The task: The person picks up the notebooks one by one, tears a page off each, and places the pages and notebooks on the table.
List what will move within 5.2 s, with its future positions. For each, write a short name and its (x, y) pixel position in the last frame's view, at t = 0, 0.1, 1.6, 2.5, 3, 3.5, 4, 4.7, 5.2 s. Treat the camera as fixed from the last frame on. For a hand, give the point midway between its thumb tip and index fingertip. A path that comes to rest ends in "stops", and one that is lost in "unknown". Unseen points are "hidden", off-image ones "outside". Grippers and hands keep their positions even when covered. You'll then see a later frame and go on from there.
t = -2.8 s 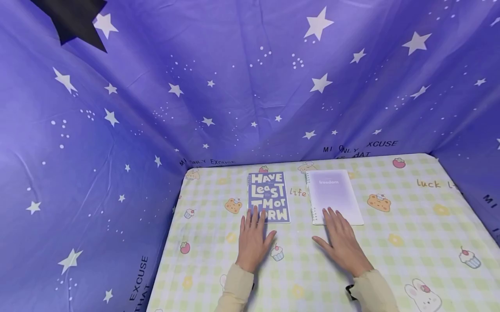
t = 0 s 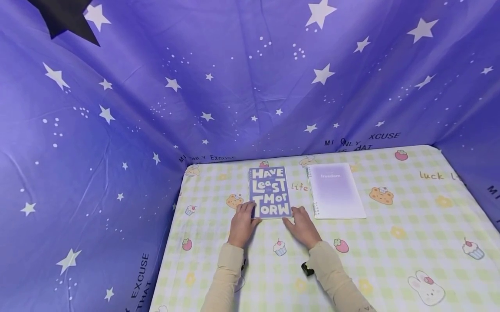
blue spiral notebook with large white lettering: (270, 192) (270, 192) (265, 188) (260, 190) (255, 190) (253, 189) (251, 191) stops
left hand: (265, 212) (265, 212) (263, 210) (257, 204) (242, 196) (233, 199) (222, 205) (222, 215) (238, 204)
right hand: (295, 214) (295, 213) (279, 199) (259, 197) (249, 204) (249, 216) (250, 222) (250, 232) (259, 212)

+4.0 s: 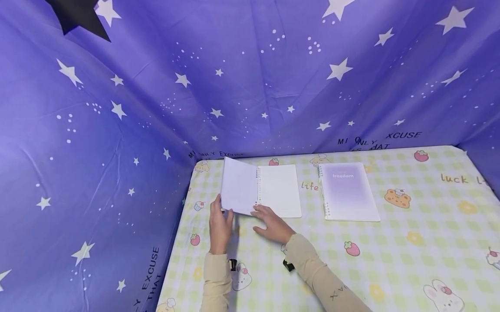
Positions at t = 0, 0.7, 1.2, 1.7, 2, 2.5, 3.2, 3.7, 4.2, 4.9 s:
left hand: (231, 203) (230, 213) (247, 203) (270, 208) (271, 211) unknown
right hand: (259, 221) (258, 231) (267, 212) (283, 193) (291, 187) (298, 179) (295, 175) stops

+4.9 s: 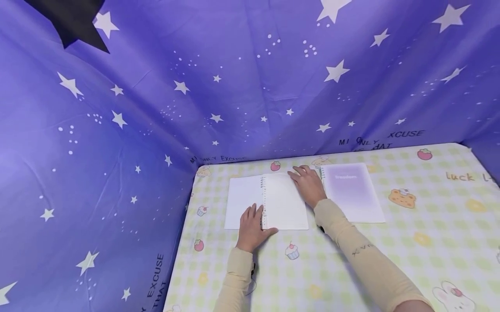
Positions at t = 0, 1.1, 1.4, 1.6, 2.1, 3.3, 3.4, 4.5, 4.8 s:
white notebook page: (284, 201) (277, 192) (278, 194) (278, 195) (275, 202) (273, 207) (273, 207) (272, 223) (272, 226)
right hand: (297, 177) (285, 202) (283, 208) (282, 211) (281, 215) (284, 223) (285, 224) (289, 239) (291, 246)

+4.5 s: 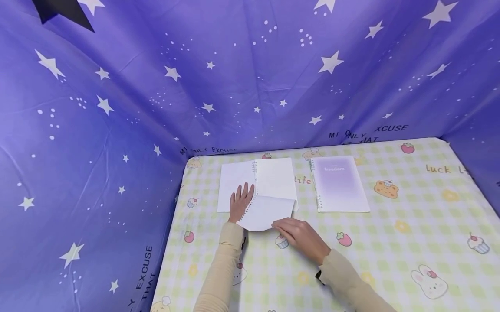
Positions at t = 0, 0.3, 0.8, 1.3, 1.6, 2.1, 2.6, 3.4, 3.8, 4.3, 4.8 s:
white notebook page: (266, 212) (266, 216) (266, 222) (266, 233) (266, 235) (265, 250) (265, 245) (272, 240) (274, 252) stops
left hand: (259, 194) (261, 194) (261, 193) (260, 194) (263, 195) (266, 198) (253, 208) (261, 247) (261, 257) (260, 259) (255, 254)
right hand: (281, 230) (283, 236) (278, 246) (278, 256) (279, 258) (282, 257) (282, 241) (291, 218) (291, 222) (291, 222) (291, 218)

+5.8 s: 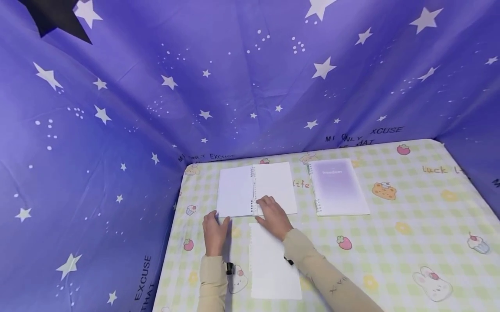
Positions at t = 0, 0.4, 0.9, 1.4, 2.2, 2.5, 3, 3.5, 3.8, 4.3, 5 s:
blue spiral notebook with large white lettering: (255, 190) (256, 189) (255, 189) (255, 190) (255, 189) (255, 188) (256, 188) (258, 187) (259, 187) (263, 186) (266, 184)
left hand: (228, 215) (229, 215) (228, 216) (226, 213) (220, 208) (223, 207) (230, 203) (238, 202) (243, 202) (254, 204) (267, 209)
right hand: (263, 210) (257, 210) (257, 209) (257, 208) (255, 208) (254, 209) (246, 206) (245, 204) (247, 201) (255, 193) (275, 193)

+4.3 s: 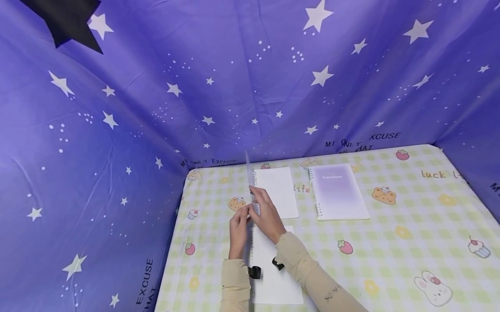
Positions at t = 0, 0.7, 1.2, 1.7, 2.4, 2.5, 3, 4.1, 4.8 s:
blue spiral notebook with large white lettering: (264, 190) (267, 188) (271, 188) (274, 190) stops
left hand: (255, 207) (268, 212) (272, 214) (275, 217) (279, 221) (279, 220) (297, 219) (337, 221) (336, 210)
right hand: (256, 196) (276, 196) (289, 200) (296, 205) (298, 210) (299, 208) (318, 202) (367, 211) (370, 210)

